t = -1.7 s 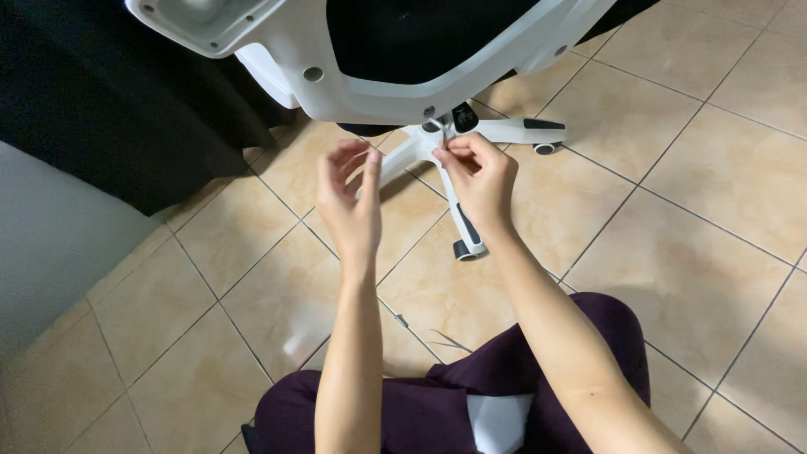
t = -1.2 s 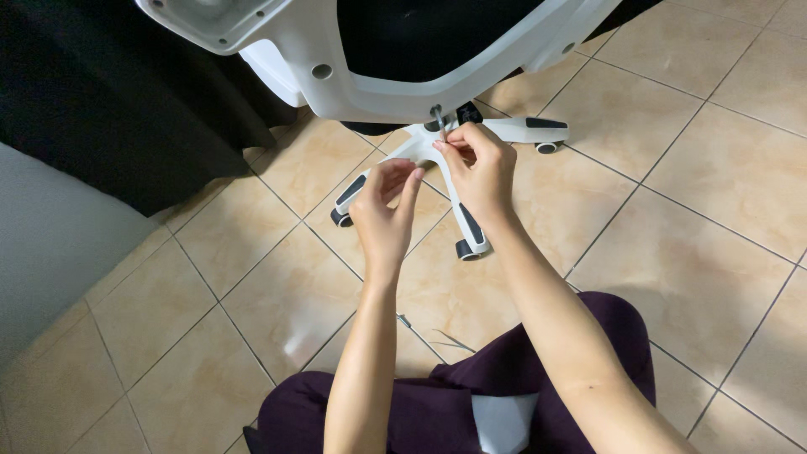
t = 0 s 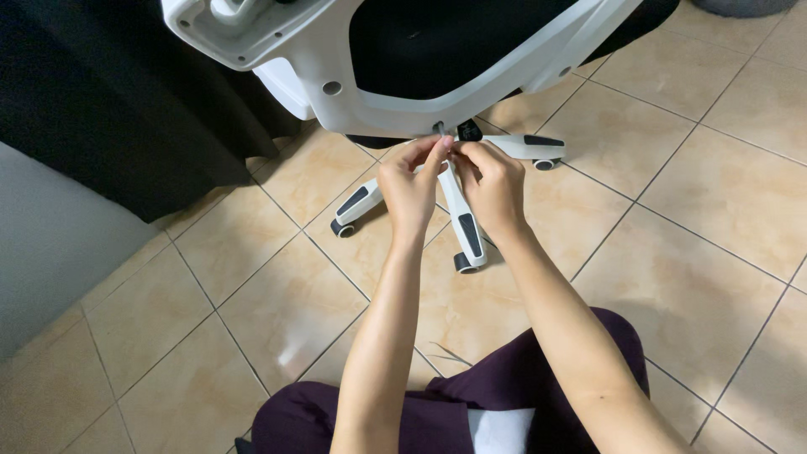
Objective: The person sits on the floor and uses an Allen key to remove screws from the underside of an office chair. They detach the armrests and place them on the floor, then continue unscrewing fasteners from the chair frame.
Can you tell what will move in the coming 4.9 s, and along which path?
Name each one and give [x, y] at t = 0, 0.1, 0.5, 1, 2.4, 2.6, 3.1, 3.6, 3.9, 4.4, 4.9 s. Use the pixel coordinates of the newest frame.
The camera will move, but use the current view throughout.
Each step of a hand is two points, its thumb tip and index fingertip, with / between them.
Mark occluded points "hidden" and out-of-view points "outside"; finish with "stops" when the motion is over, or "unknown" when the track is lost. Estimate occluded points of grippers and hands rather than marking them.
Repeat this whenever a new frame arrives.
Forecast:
silver Allen key: [445, 136] [445, 136] [443, 134] [442, 132] [439, 99] [432, 115] [415, 151] [447, 138] [464, 129] [429, 144] [439, 148]
white and black office chair: [444, 82] [444, 82] [444, 82] [444, 82] [444, 82] [418, 65] [435, 59] stops
left hand: [447, 138]/[441, 135] [447, 138]/[442, 136] [446, 140]/[440, 137] [446, 133]/[438, 133] [372, 124]/[359, 131] [378, 72]/[253, 28] [362, 61]/[305, 7] [364, 63]/[306, 8] [368, 63]/[308, 6] [369, 57]/[301, 10] [366, 62]/[300, 9]
right hand: [454, 152]/[455, 145] [454, 151]/[456, 146] [454, 148]/[457, 147] [448, 149]/[453, 151] [438, 109]/[441, 83] [396, 150]/[384, 129] [392, 168]/[407, 152] [451, 159]/[451, 148] [494, 122]/[493, 109] [397, 168]/[403, 164] [429, 174]/[431, 170]

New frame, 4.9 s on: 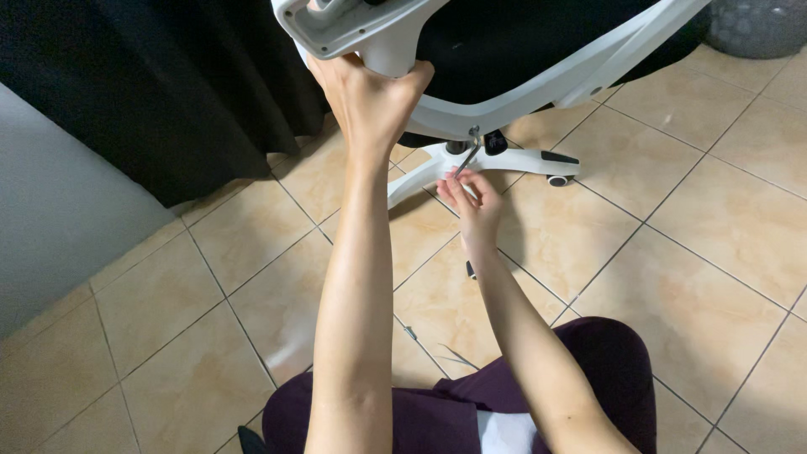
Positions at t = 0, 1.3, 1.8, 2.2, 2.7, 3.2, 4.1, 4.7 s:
silver Allen key: [468, 159] [429, 308] [446, 289] [527, 167] [509, 148] [508, 147] [518, 143] [479, 146]
white and black office chair: [479, 73] hidden hidden hidden [515, 97] [510, 97] [505, 92] [502, 89]
silver screw: [474, 130] hidden [494, 136] [494, 136] [494, 136] [498, 131] [495, 128] [473, 137]
right hand: [455, 183]/[458, 179] [436, 331]/[432, 313] [450, 295]/[454, 294] [534, 169]/[526, 161] [527, 156]/[517, 151] [524, 156]/[514, 152] [524, 143]/[517, 138] [450, 152]/[441, 129]

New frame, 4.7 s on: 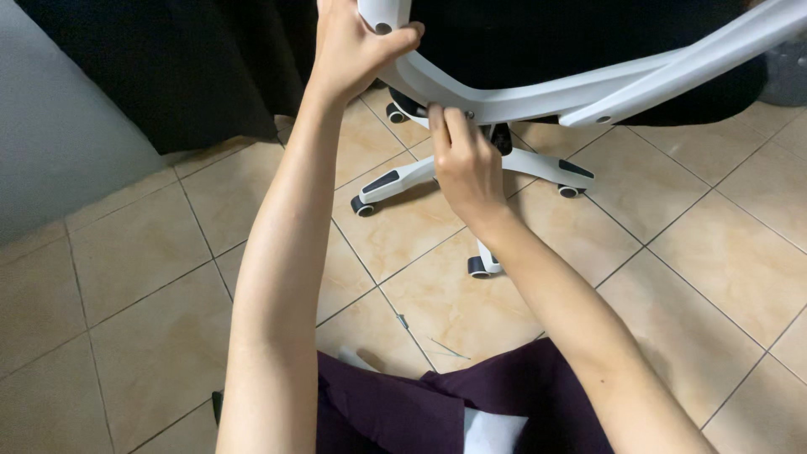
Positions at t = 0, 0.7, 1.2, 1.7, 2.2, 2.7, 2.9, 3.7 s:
silver Allen key: [473, 127] [422, 123] [457, 122] [484, 125] [475, 130] [464, 136] [474, 133] [440, 174]
white and black office chair: [504, 69] [501, 48] [501, 48] [503, 49] [508, 54] [512, 54] [512, 53] [501, 21]
silver screw: [469, 115] [452, 106] [465, 94] [462, 101] [467, 101] [473, 101] [475, 103] [383, 309]
left hand: [413, 33]/[388, 6] [390, 120]/[402, 113] [429, 141]/[435, 139] [412, 37]/outside [421, 43]/outside [421, 41]/outside [422, 42]/outside [442, 47]/outside
right hand: [444, 128]/[437, 103] [436, 146]/[432, 128] [443, 135]/[451, 113] [509, 126]/[513, 118] [457, 85]/[463, 74] [443, 151]/[446, 145] [464, 156]/[467, 147] [441, 202]/[437, 195]

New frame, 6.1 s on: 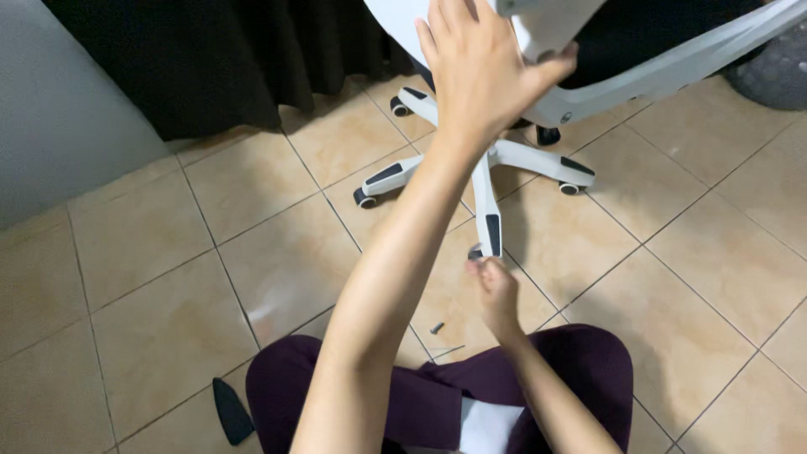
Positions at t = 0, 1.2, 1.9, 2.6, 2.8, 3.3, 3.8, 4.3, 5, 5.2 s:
silver Allen key: [477, 251] outside outside outside [621, 198] [434, 339] [441, 316] [488, 284] stops
white and black office chair: [549, 69] outside outside [488, 61] [490, 16] [490, 16] [490, 16] [490, 16] [517, 2] outside
light blue tweezers: [446, 352] [446, 352] [446, 352] [446, 352] [446, 352] [422, 366] [446, 295] [639, 162] outside outside
left hand: [569, 52]/outside outside [593, 70]/[548, 86] [523, 176]/[514, 130] [412, 251]/[403, 242] [411, 372]/[411, 359] [430, 305]/[428, 306] [568, 186]/[585, 171] outside outside
right hand: [470, 263]/[472, 268] [463, 9]/outside outside [696, 90]/[736, 18] [589, 239]/[583, 225] [440, 344]/[445, 347] [447, 321]/[444, 315] [581, 207]/[574, 190] outside outside

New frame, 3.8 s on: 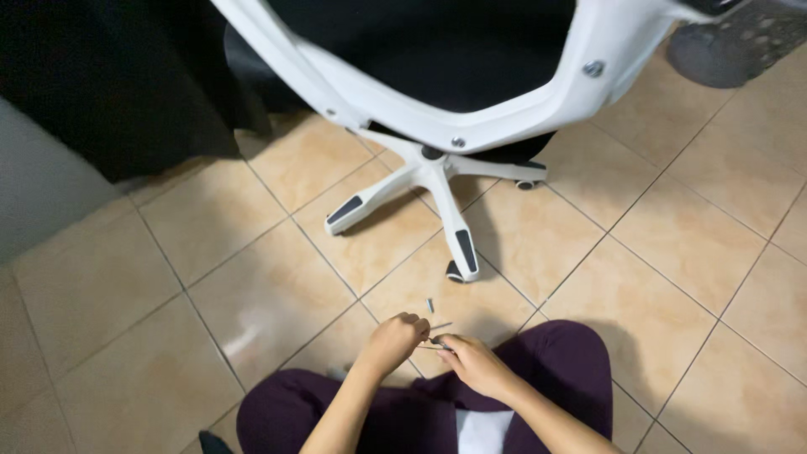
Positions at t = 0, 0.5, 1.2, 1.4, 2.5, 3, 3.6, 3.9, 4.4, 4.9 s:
silver Allen key: [435, 347] [455, 325] stops
white and black office chair: [422, 82] [422, 82] [463, 35] [459, 32] [449, 32] [441, 34] [433, 32] [432, 36] [435, 39] [428, 46]
light blue tweezers: [436, 333] [605, 233] outside outside outside outside outside outside outside outside
left hand: [422, 335]/[419, 336] [551, 227]/[568, 212] outside outside outside outside outside outside outside outside
right hand: [442, 350]/[437, 342] [565, 233]/[555, 215] outside outside outside outside/[683, 2] outside/[682, 8] outside/[654, 4] outside/[639, 37] outside/[631, 50]

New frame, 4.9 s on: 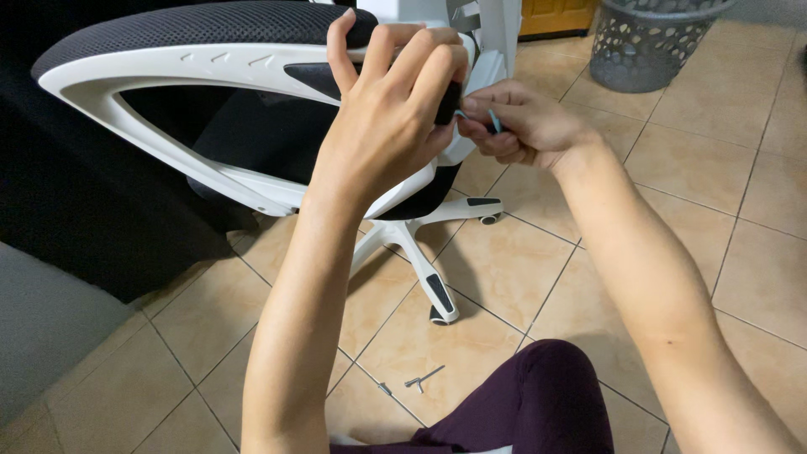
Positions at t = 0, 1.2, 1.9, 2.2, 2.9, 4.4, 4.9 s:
silver Allen key: [429, 375] [429, 375] [429, 375] [429, 375] [429, 375] [427, 353] [455, 164]
white and black office chair: [349, 145] [370, 288] stops
light blue tweezers: [489, 120] [474, 304] [420, 407] [409, 428] [415, 427] hidden [429, 444]
black plastic armrest cover: [385, 88] [290, 119] [334, 399] outside outside hidden hidden
left hand: [442, 110]/[454, 70] [304, 157]/[264, 136] [321, 388]/[349, 360] outside outside [416, 362]/[412, 346] [322, 141]/[226, 56]
right hand: [467, 99]/[485, 132] [460, 291]/[456, 281] [406, 385]/[395, 367] [425, 423]/[416, 406] [435, 423]/[434, 409] [430, 359]/[423, 352] [437, 214]/[445, 207]

